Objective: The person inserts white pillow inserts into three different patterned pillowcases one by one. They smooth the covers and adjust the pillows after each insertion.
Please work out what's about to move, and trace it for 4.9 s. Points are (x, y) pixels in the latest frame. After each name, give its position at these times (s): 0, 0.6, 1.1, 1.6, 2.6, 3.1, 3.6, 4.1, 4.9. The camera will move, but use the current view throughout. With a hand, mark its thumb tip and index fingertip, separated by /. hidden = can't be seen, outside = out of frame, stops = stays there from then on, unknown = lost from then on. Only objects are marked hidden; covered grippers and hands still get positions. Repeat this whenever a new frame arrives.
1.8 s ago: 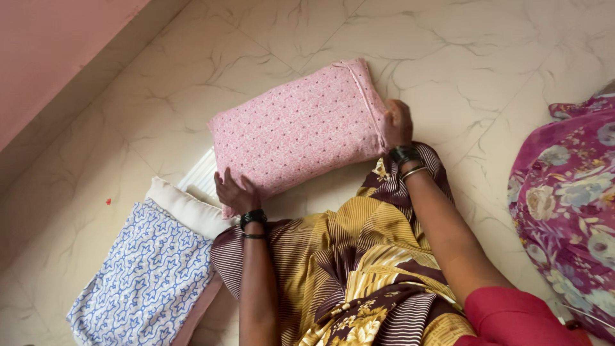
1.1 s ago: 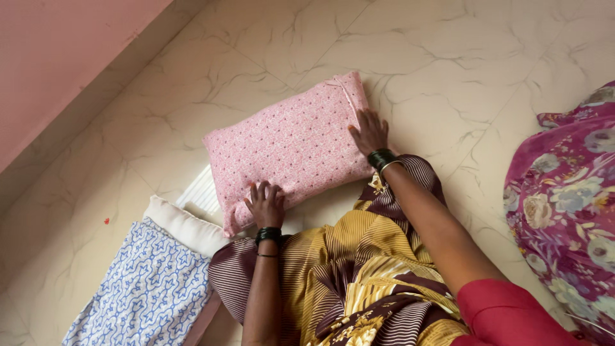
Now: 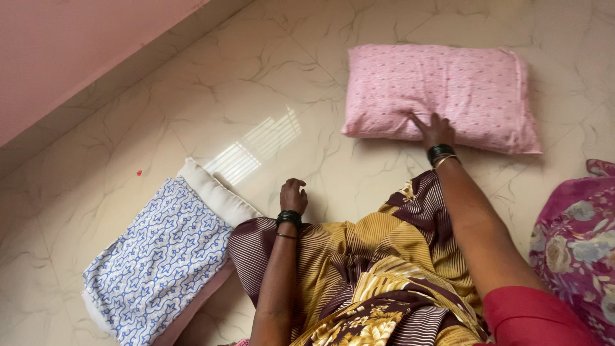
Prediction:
pink dotted pillow: (438, 98) (487, 87) (513, 84) (513, 84) (513, 84) (513, 84) (513, 84) (513, 84) hidden
white pillow insert: (217, 197) (211, 203) (247, 169) (321, 152) (339, 160) (339, 160) (339, 160) (331, 148) (476, 185)
blue and white patterned pillowcase: (159, 261) (169, 260) (235, 158) (335, 150) (323, 167) (311, 134) (267, 107) (258, 109) (282, 119)
left hand: (302, 191)/(303, 184) (158, 264)/(134, 287) (242, 171)/(215, 168) (328, 182)/(309, 157) (268, 203)/(246, 188) (185, 150)/(195, 126) (239, 127)/(228, 117) (259, 169)/(253, 163) (317, 183)/(302, 179)
right hand: (423, 125)/(421, 109) (449, 133)/(459, 112) (420, 158)/(420, 150) (397, 121)/(402, 119) (386, 116)/(399, 103) (417, 85)/(413, 52) (373, 177)/(372, 161) (379, 116)/(380, 116) (584, 147)/(609, 125)

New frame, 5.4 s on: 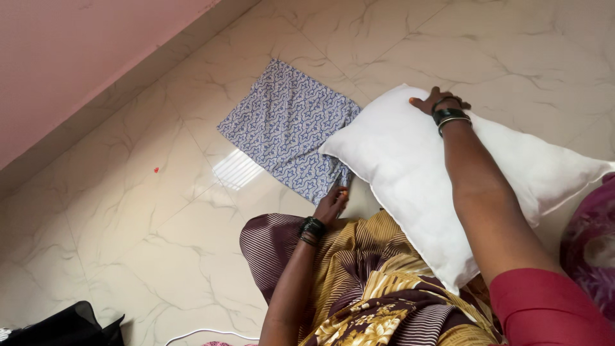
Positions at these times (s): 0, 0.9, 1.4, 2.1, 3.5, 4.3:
white pillow insert: (452, 178) (454, 212) (454, 201) (451, 197) (460, 175) (454, 185)
blue and white patterned pillowcase: (288, 129) (294, 123) (298, 112) (304, 104) (325, 124) (316, 139)
left hand: (345, 194)/(344, 188) (316, 186)/(313, 187) (308, 161)/(306, 162) (304, 156)/(315, 134) (348, 186)/(344, 156) (364, 189)/(358, 187)
right hand: (411, 102)/(436, 91) (386, 183)/(389, 167) (376, 178)/(361, 161) (368, 172)/(356, 156) (343, 176)/(336, 163) (395, 113)/(411, 118)

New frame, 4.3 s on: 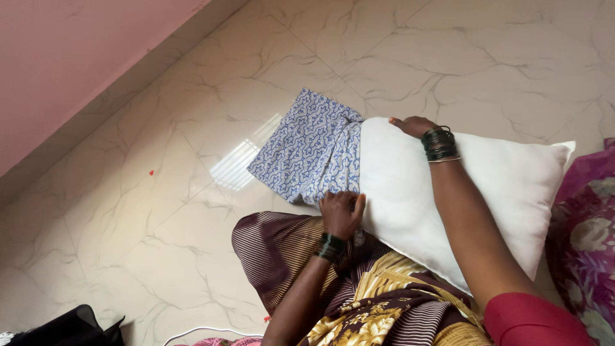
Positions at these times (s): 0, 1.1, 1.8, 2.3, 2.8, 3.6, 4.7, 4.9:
white pillow insert: (452, 197) (453, 199) (455, 195) (466, 186) (484, 185) (483, 192) (410, 195) (372, 208)
blue and white patterned pillowcase: (309, 152) (332, 160) (393, 115) (379, 117) (379, 126) (386, 150) (336, 147) (325, 127)
left hand: (360, 201)/(354, 199) (423, 153)/(421, 159) (354, 174)/(343, 159) (355, 162)/(349, 152) (432, 171)/(418, 172) (424, 255)/(412, 212) (376, 242)/(360, 247) (327, 210)/(314, 200)
right hand: (389, 121)/(406, 124) (367, 168)/(367, 156) (416, 106)/(423, 90) (362, 156)/(360, 131) (380, 130)/(381, 112) (363, 171)/(357, 152) (441, 177)/(439, 152) (389, 235)/(381, 201)

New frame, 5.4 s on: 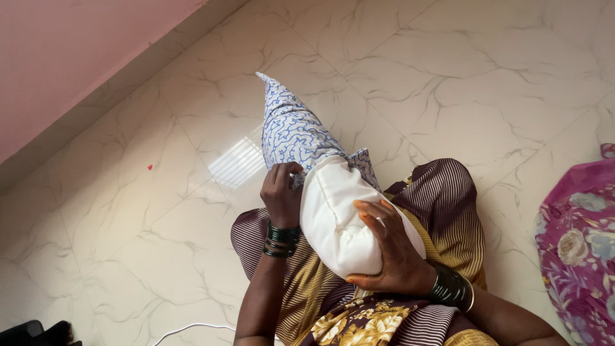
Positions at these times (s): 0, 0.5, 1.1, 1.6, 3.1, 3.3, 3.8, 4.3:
white pillow insert: (346, 216) (390, 256) (441, 205) (439, 206) hidden hidden (328, 208) (334, 174)
blue and white patterned pillowcase: (293, 130) (314, 147) (372, 150) (355, 159) (354, 115) (369, 126) (369, 131) (386, 121)
left hand: (299, 174)/(296, 164) (394, 226)/(390, 220) (379, 220)/(358, 180) (376, 239)/(363, 239) (325, 163)/(332, 152) (299, 163)/(310, 157) (301, 182)/(314, 177) (340, 172)/(349, 172)
right hand: (349, 280)/(362, 216) (363, 226)/(364, 202) (350, 222)/(339, 212) (352, 234)/(345, 224) (288, 263)/(282, 261) (270, 245)/(259, 238) (342, 209)/(352, 191) (358, 154)/(361, 154)

